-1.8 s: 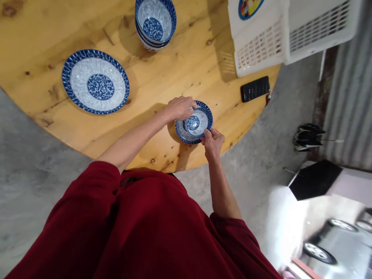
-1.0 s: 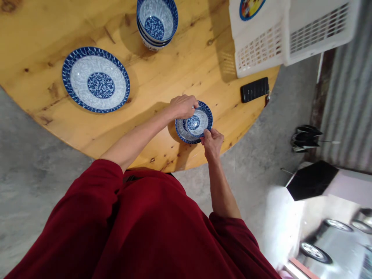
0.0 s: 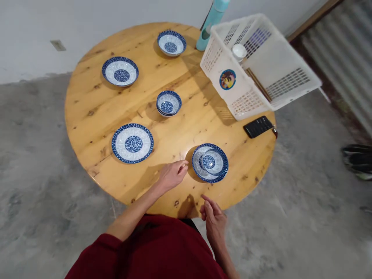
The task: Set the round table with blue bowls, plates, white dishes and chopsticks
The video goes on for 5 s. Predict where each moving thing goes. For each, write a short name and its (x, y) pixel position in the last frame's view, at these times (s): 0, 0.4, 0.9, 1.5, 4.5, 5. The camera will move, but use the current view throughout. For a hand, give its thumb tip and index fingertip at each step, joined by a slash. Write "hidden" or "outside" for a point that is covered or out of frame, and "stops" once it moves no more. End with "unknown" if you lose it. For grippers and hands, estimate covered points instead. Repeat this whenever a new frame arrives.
blue patterned bowl: (169, 102) (169, 102) (169, 102) (169, 102) (143, 140) (140, 146)
left hand: (185, 167)/(189, 165) (171, 187)/(174, 181) (176, 222)/(176, 211) (160, 238)/(162, 222) (132, 122)/(139, 125) (133, 134)/(135, 138)
right hand: (206, 201)/(202, 198) (208, 202)/(204, 196) (214, 220)/(207, 211) (201, 227)/(195, 218) (144, 145)/(148, 143) (138, 153)/(145, 153)

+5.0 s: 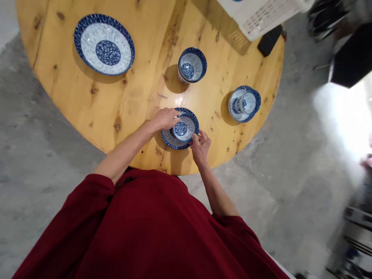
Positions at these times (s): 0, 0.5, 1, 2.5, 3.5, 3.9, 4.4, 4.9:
blue patterned bowl: (185, 126) (182, 128) (182, 127) (177, 129) stops
right hand: (193, 134)/(193, 130) (193, 135)/(193, 139) (192, 136)/(192, 139) (178, 161)/(173, 156) (151, 167)/(148, 161) (108, 156)/(108, 148) (159, 107)/(161, 102) (191, 77)/(192, 81)

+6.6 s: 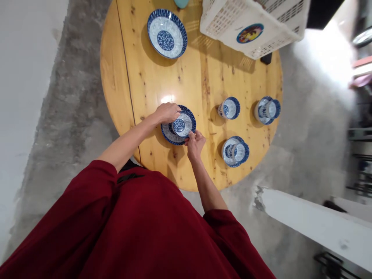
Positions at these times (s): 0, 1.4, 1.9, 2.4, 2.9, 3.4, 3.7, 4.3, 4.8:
blue patterned bowl: (230, 109) (230, 109) (230, 109) (230, 109) (227, 109) (181, 134) (125, 139) (110, 116) (125, 70)
left hand: (177, 116)/(179, 118) (176, 116)/(179, 118) (178, 107)/(177, 110) (162, 117)/(159, 115) (178, 130)/(176, 128) (172, 135)/(168, 127) (108, 139)/(116, 131) (90, 109)/(102, 107) (110, 55)/(114, 67)
right hand: (190, 132)/(188, 132) (188, 134)/(189, 138) (198, 127)/(194, 130) (229, 118)/(226, 120) (224, 118)/(225, 117) (190, 142)/(189, 144) (137, 147)/(136, 150) (119, 126)/(118, 129) (133, 84)/(131, 89)

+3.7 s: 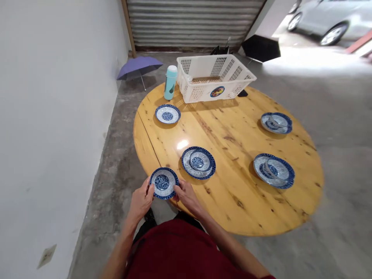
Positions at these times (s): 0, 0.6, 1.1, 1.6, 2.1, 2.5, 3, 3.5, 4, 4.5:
blue patterned bowl: (163, 183) (150, 169) (154, 140) (168, 111) stops
left hand: (153, 185)/(155, 179) (139, 169)/(144, 165) (145, 136)/(147, 141) (160, 107)/(160, 112) (163, 105)/(163, 109) (164, 107)/(165, 110) (164, 106)/(165, 110) (164, 106)/(165, 110) (156, 103)/(160, 106) (152, 136)/(156, 140)
right hand: (174, 188)/(173, 191) (157, 175)/(156, 178) (160, 145)/(159, 148) (173, 118)/(171, 118) (171, 117)/(171, 116) (172, 119)/(171, 118) (172, 119)/(171, 119) (171, 118)/(171, 118) (164, 122)/(168, 128) (153, 156)/(155, 161)

